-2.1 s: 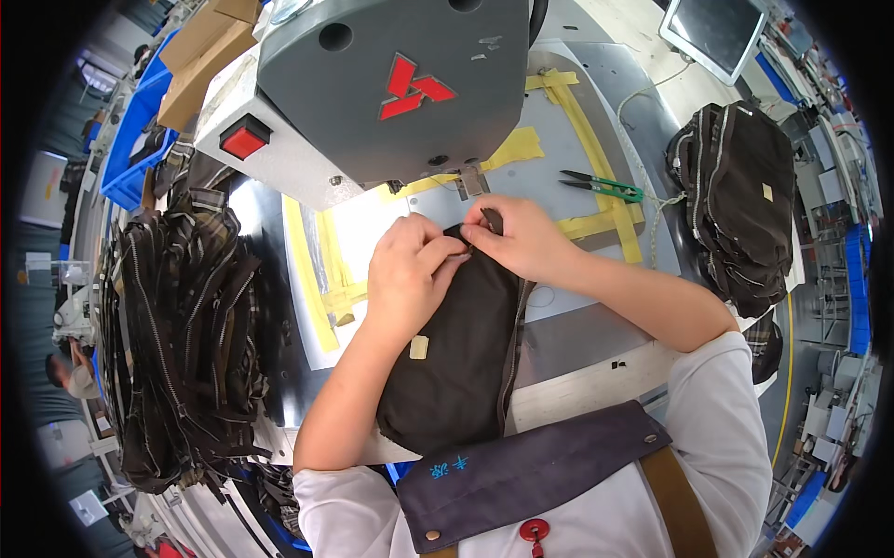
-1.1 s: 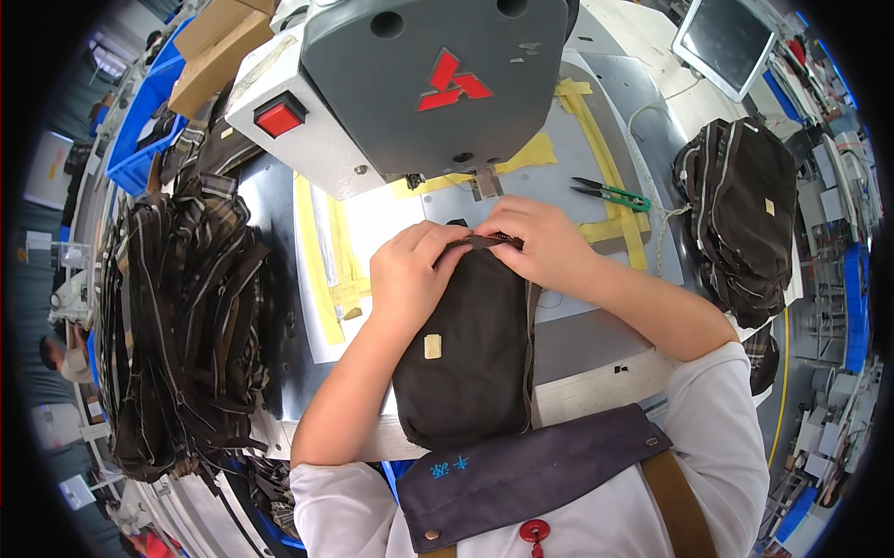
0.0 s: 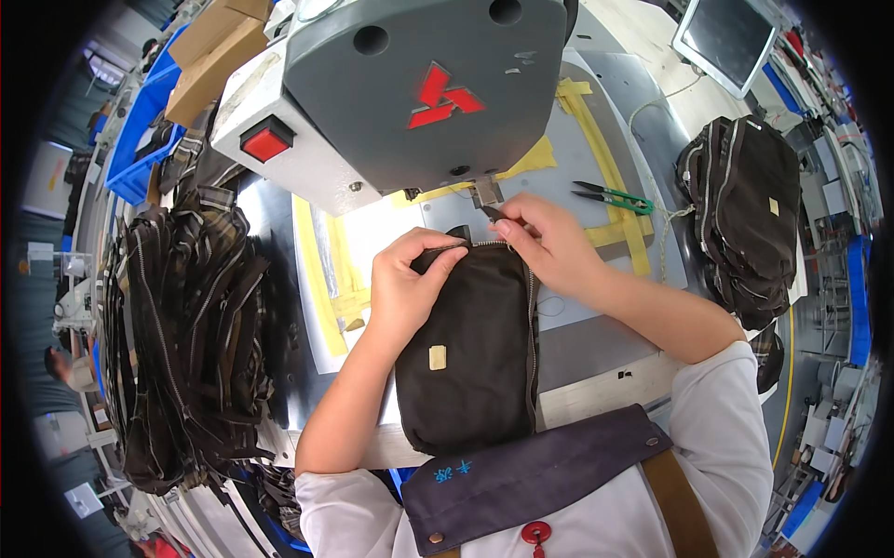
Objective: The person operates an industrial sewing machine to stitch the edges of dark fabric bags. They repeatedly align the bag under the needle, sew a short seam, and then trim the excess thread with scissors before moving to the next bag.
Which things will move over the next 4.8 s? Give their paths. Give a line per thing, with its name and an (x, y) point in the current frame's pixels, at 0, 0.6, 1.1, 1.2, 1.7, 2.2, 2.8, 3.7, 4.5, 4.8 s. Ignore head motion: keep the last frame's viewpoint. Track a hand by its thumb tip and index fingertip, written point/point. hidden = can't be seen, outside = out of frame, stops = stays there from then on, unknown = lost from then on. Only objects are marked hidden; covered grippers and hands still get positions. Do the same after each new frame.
dark zippered fabric bag: (469, 349) (472, 352) (474, 351) (474, 352) (473, 353) (474, 354) (474, 352) (476, 352) (508, 330) (513, 319)
left hand: (459, 251)/(454, 245) (460, 261)/(459, 251) (460, 258)/(452, 252) (462, 259)/(456, 251) (468, 255)/(462, 251) (465, 259)/(458, 251) (461, 252)/(452, 251) (458, 249)/(450, 247) (477, 222)/(461, 217) (470, 210)/(456, 206)
right hand: (491, 233)/(497, 229) (480, 248)/(482, 242) (486, 261)/(480, 246) (486, 257)/(480, 246) (484, 252)/(485, 248) (484, 248)/(482, 242) (482, 251)/(486, 247) (484, 255)/(490, 246) (507, 212)/(513, 205) (499, 199)/(504, 188)

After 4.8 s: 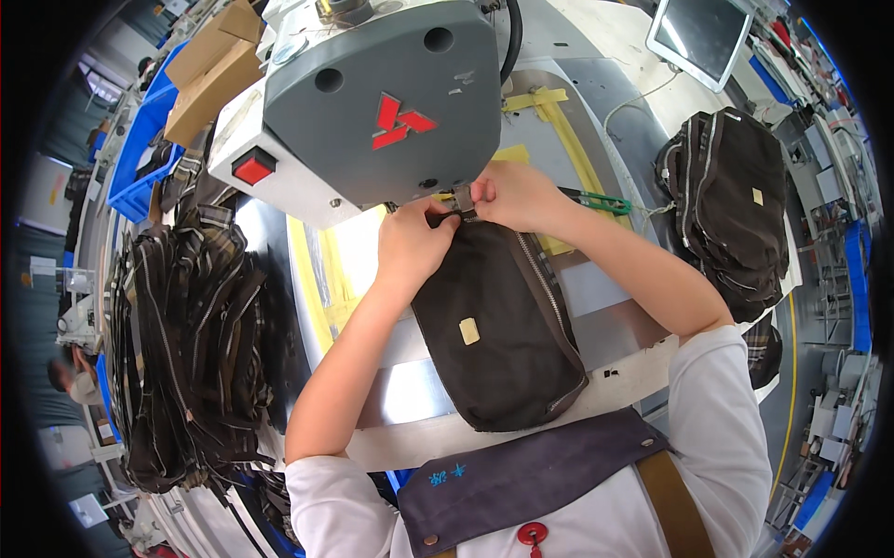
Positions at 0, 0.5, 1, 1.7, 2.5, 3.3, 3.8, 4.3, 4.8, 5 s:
dark zippered fabric bag: (499, 324) (489, 318) (488, 317) (483, 318) stops
left hand: (453, 220)/(440, 217) (450, 210)/(440, 194) (450, 206)/(439, 195) (459, 246)/(451, 220) (466, 249)/(454, 218) (463, 247)/(454, 220) (461, 251)/(454, 221) stops
right hand: (480, 208)/(485, 197) (484, 212)/(473, 210) (488, 221)/(468, 210) (486, 211)/(476, 201) (490, 211)/(495, 196) (483, 200)/(485, 189) (490, 210)/(483, 210) (494, 225)/(476, 203) (498, 233)/(476, 208) (497, 233)/(475, 206)

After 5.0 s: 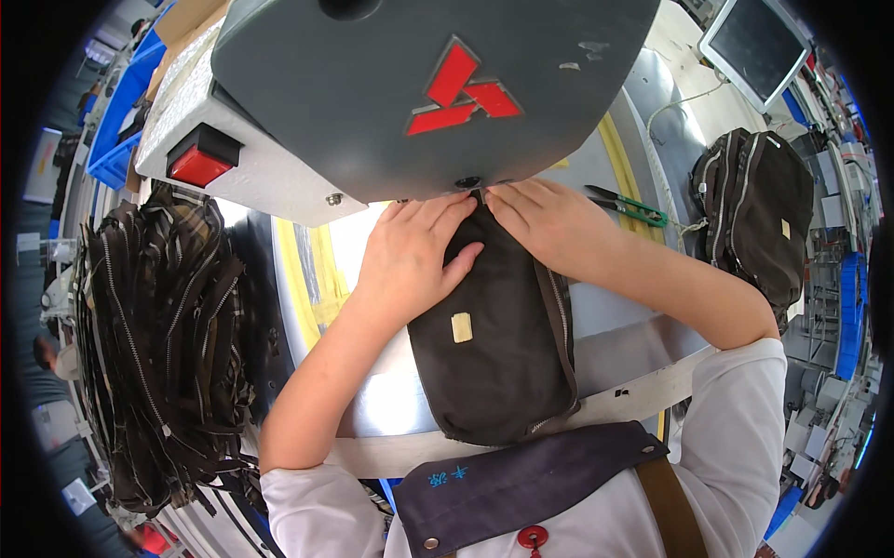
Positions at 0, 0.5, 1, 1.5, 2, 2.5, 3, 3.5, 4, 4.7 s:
dark zippered fabric bag: (493, 324) (491, 322) (490, 313) (500, 316) (496, 315) (497, 310) (496, 299) (479, 306) (482, 371) (491, 374)
green thread snips: (630, 208) (630, 208) (630, 208) (630, 208) (630, 208) (630, 208) (630, 208) (630, 208) (630, 208) (537, 244)
left hand: (469, 248)/(469, 204) (465, 242)/(464, 201) (463, 231)/(460, 193) (472, 244)/(468, 205) (475, 239)/(465, 206) (474, 236)/(465, 202) (471, 225)/(464, 194) (458, 231)/(450, 206) (495, 302)/(491, 282) (506, 312)/(504, 292)
right hand: (519, 229)/(498, 196) (518, 225)/(498, 194) (516, 213)/(497, 189) (521, 227)/(500, 196) (519, 224)/(498, 195) (520, 217)/(498, 190) (517, 207)/(497, 181) (506, 212)/(497, 190) (544, 313)/(538, 295) (532, 251)/(543, 228)

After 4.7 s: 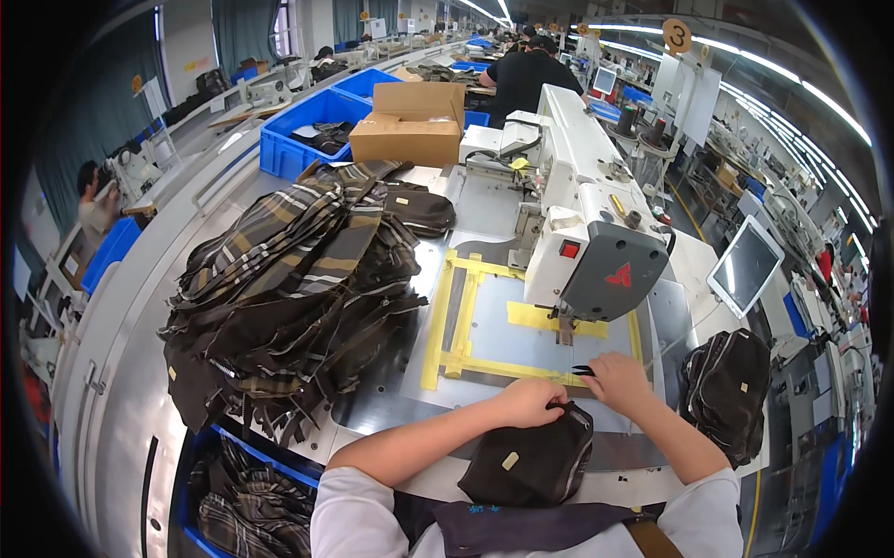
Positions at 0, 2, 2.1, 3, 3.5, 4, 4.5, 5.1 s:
dark zippered fabric bag: (531, 458) (565, 442) (565, 442) (565, 424) (550, 432) stops
green thread snips: (592, 372) (650, 352) stops
left hand: (559, 413)/(559, 403) (566, 376)/(563, 375) (567, 376)/(563, 376) (619, 450)/(630, 448) (641, 529)/(663, 549) (628, 540)/outside (637, 528)/(651, 550) (664, 527)/(658, 541)
right hand: (584, 382)/(594, 370) (586, 380)/(582, 378) (586, 380)/(582, 378) (573, 401)/(566, 389) (566, 404)/(557, 396) stops

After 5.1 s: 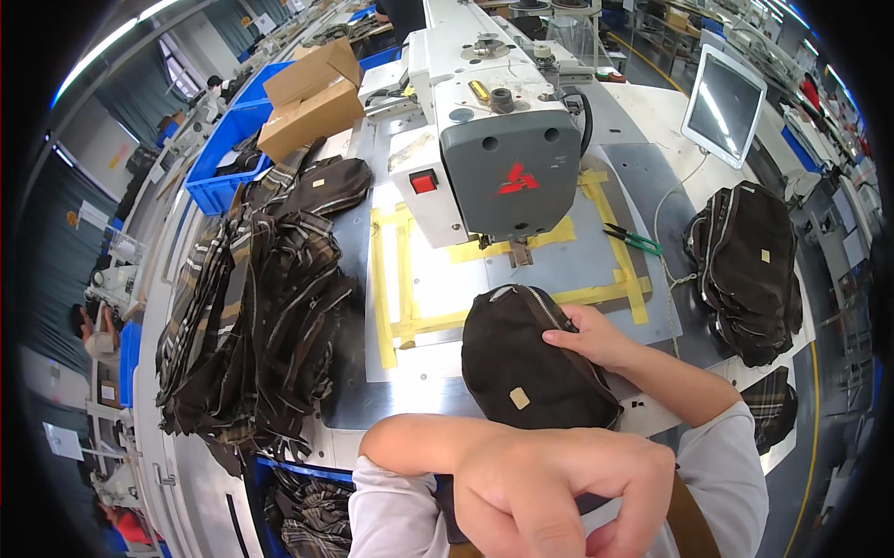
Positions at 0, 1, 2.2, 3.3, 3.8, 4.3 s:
dark zippered fabric bag: (535, 364) (536, 339) (549, 368) (543, 373) (549, 370) (550, 362)
left hand: outside (482, 337)/(467, 332) (517, 288)/(515, 283) (512, 291)/(508, 288) (519, 305)/(518, 295) (517, 294)/(514, 280)
right hand: (543, 337)/(534, 327) (570, 286)/(567, 274) (536, 280)/(532, 275) (535, 298)/(532, 290) (541, 296)/(542, 287) (538, 293)/(535, 290)

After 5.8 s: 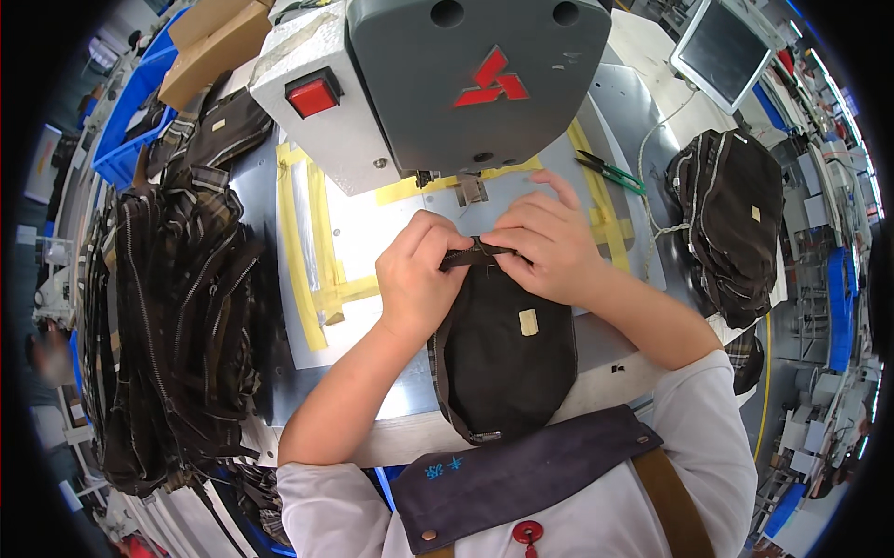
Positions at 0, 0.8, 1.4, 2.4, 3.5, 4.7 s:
dark zippered fabric bag: (503, 340) (506, 349) (508, 341) (507, 338) (503, 341) (504, 291)
left hand: (463, 247)/(457, 242) (468, 249)/(465, 240) (468, 238)/(464, 236) (469, 255)/(472, 238) (481, 259)/(467, 261) (448, 185)/(442, 185)
right hand: (498, 250)/(493, 241) (489, 254)/(486, 240) (490, 242)/(486, 230) (498, 264)/(500, 260) (485, 243)/(486, 234) (485, 180)/(485, 176)

